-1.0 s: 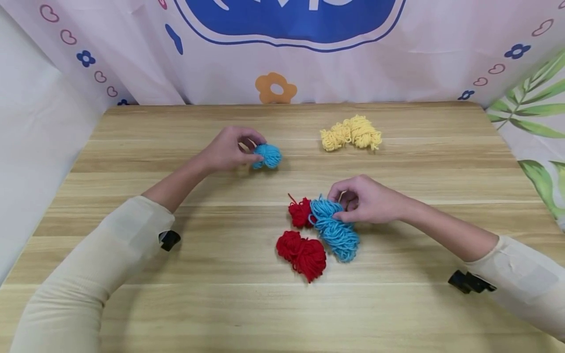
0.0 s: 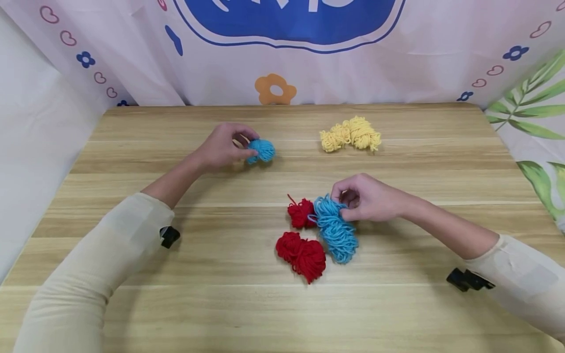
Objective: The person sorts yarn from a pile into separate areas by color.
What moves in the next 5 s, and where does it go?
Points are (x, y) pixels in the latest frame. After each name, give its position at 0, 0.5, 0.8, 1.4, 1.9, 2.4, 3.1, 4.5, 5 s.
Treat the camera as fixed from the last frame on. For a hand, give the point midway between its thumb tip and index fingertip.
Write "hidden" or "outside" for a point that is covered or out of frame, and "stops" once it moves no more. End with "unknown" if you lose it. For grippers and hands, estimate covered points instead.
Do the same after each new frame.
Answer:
large blue yarn bundle: (335, 229) (337, 226) (339, 225) (339, 218) (339, 214) (335, 205) (322, 187) (310, 165) (306, 159)
right hand: (333, 213) (336, 209) (338, 207) (338, 202) (337, 198) (336, 188) (325, 171) (313, 151) (307, 147)

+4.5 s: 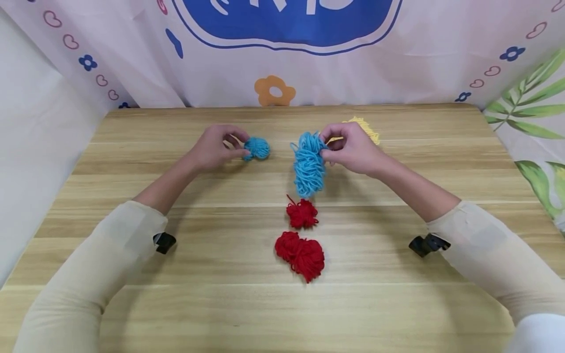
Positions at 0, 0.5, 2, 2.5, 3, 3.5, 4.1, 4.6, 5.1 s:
large blue yarn bundle: (309, 165) (304, 160) (297, 148) (296, 144) (295, 141) (291, 139) stops
left hand: (241, 147) (242, 152) (245, 171) (251, 176) (256, 185) (263, 195) (270, 208) (277, 219) (280, 224)
right hand: (312, 151) (305, 148) (299, 136) (297, 132) (297, 128) (293, 128) (293, 127) stops

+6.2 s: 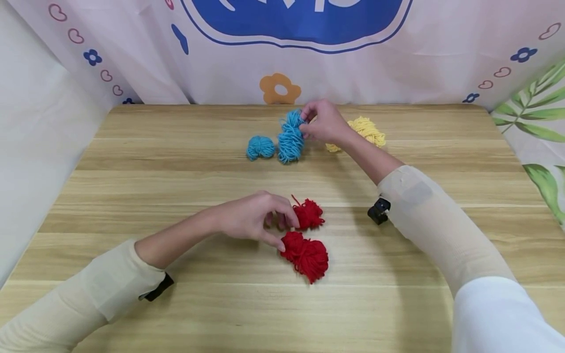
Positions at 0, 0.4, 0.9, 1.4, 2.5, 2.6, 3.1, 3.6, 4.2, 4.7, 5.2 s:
large red yarn bundle: (305, 256) (305, 256) (304, 256) (303, 257) (301, 251) (301, 248) (302, 246) (301, 242) (299, 234) (297, 224) (293, 216)
left hand: (284, 240) (284, 242) (281, 242) (280, 241) (279, 231) (279, 229) (280, 226) (278, 221) (275, 213) (272, 206) (266, 198)
right hand: (294, 125) (294, 126) (294, 126) (293, 128) (292, 134) (292, 135) (293, 135) (294, 136) (299, 142) (303, 148) (306, 153)

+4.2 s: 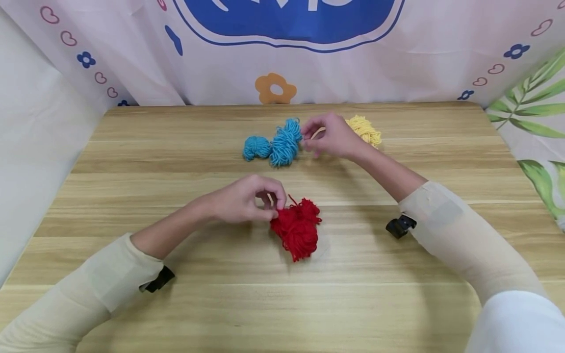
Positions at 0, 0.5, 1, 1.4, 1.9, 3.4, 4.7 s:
large red yarn bundle: (296, 233) (293, 224) (289, 215) (282, 203) (276, 194) (258, 174) (238, 162)
left hand: (271, 213) (268, 206) (262, 198) (253, 187) (249, 180) (229, 165) (211, 155)
right hand: (295, 142) (298, 147) (302, 153) (304, 161) (305, 165) (309, 175) (304, 191)

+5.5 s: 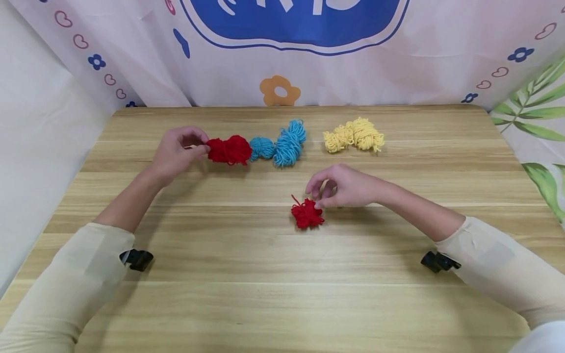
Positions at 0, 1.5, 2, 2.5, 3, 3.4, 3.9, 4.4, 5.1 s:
large red yarn bundle: (230, 150) (203, 148) (199, 152) (198, 158) (190, 156) stops
small red yarn bundle: (307, 215) (305, 216) (305, 215) (304, 215) (303, 214) (303, 214) (302, 211) (295, 199) (281, 190)
left hand: (201, 147) (176, 144) (172, 148) (171, 151) (163, 150) stops
right hand: (304, 202) (301, 213) (302, 212) (304, 211) (305, 211) (306, 210) (305, 206) (299, 196) (285, 187)

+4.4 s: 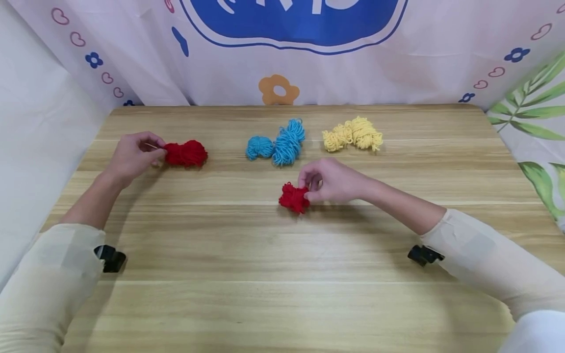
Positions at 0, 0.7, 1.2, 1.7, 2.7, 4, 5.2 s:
small red yarn bundle: (294, 198) (280, 189) (272, 182) (266, 177) (252, 172) (230, 163) (220, 159)
right hand: (298, 195) (284, 186) (277, 180) (270, 176) (255, 170) (233, 162) (219, 159)

